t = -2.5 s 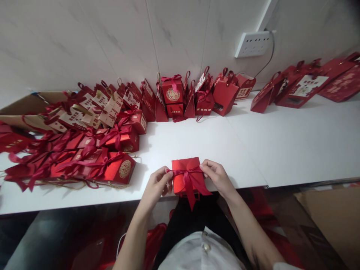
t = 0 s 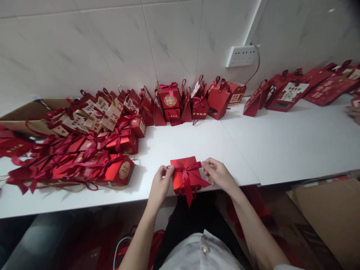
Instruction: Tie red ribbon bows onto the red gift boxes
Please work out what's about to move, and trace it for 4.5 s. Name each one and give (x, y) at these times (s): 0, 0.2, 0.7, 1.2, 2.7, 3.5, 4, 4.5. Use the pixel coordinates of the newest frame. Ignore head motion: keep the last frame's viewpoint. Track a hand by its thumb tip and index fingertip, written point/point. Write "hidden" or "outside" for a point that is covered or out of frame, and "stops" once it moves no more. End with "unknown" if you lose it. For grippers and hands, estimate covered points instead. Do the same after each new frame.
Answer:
red gift box with ribbon bow and red cord handles: (185, 175) (185, 175) (187, 175) (187, 176) (241, 180) outside hidden hidden
left hand: (171, 166)/(169, 173) (171, 168)/(170, 176) (171, 172)/(170, 178) (174, 170)/(173, 174) (238, 205)/(250, 208) (283, 181)/(273, 184) outside outside
right hand: (201, 161)/(206, 171) (194, 161)/(200, 170) (203, 164)/(202, 171) (193, 193)/(198, 155) (237, 189)/(278, 165) outside unknown

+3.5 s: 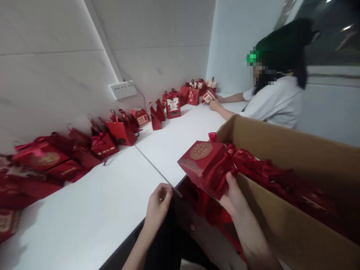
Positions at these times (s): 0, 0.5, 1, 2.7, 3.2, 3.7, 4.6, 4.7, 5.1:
red gift box with ribbon bow and red cord handles: (206, 167) (283, 162) outside hidden hidden hidden hidden hidden hidden
red gift box with ribbon bow and gold cord handles: outside outside outside outside outside outside (100, 225) (95, 233) (93, 241)
left hand: (172, 187)/(172, 192) (226, 171)/(229, 163) (231, 171)/(230, 163) (237, 182)/(237, 167) (159, 210)/(154, 194) outside outside/(50, 257) (64, 261)/(56, 246) (41, 261)/(58, 244)
right hand: (227, 171)/(209, 160) (324, 173)/(281, 159) outside unknown

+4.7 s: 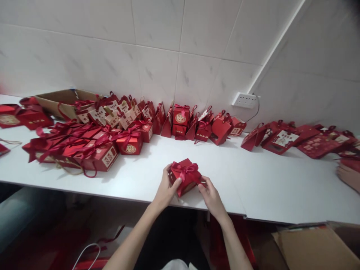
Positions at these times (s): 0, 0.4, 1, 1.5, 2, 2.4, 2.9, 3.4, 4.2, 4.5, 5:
red gift box with ribbon bow and gold cord handles: (184, 177) (185, 180) (181, 185) (180, 187) (183, 187) (188, 160) (188, 148) (190, 152) (188, 148) stops
left hand: (178, 177)/(172, 164) (171, 166)/(173, 164) (171, 173)/(165, 183) (166, 177)/(168, 181) (176, 178)/(172, 167) (185, 159)/(180, 146) (184, 147)/(183, 139) (186, 153)/(183, 139) (184, 151)/(180, 138) stops
right hand: (199, 184)/(198, 177) (200, 177)/(200, 180) (193, 177)/(197, 188) (193, 177)/(197, 188) (188, 210)/(201, 177) (188, 171)/(197, 148) (189, 157)/(197, 141) (191, 160)/(199, 142) (191, 161)/(199, 142) (190, 160)/(199, 140) (196, 151)/(199, 151)

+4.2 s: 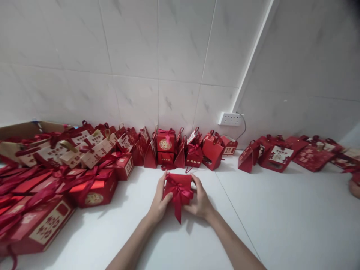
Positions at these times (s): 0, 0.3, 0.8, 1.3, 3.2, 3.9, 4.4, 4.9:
left hand: (172, 195)/(166, 175) (173, 194)/(168, 174) (174, 192)/(169, 174) (177, 196)/(171, 175) (181, 201)/(177, 183) (170, 187)/(169, 192) (169, 187)/(166, 193) (169, 186)/(167, 194)
right hand: (184, 209)/(192, 179) (183, 207)/(191, 176) (189, 193)/(193, 192) (193, 188)/(194, 191) unknown

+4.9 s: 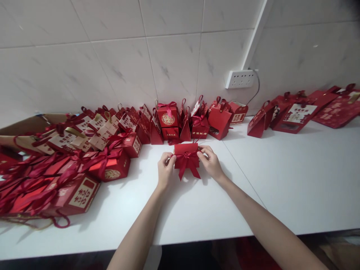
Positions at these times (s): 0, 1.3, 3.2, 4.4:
red gift box with ribbon bow and gold cord handles: (186, 156) hidden (184, 163) (198, 151)
left hand: (174, 155)/(173, 162) (161, 165)/(167, 170) unknown

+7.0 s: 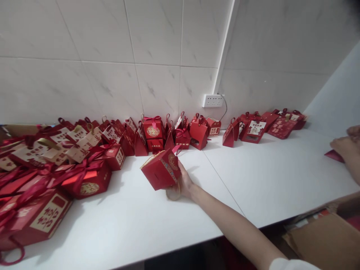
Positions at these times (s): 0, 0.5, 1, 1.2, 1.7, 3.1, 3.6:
red gift box with ribbon bow and gold cord handles: (161, 170) (167, 164) (174, 159) (170, 162) (172, 161) (164, 168) (169, 170)

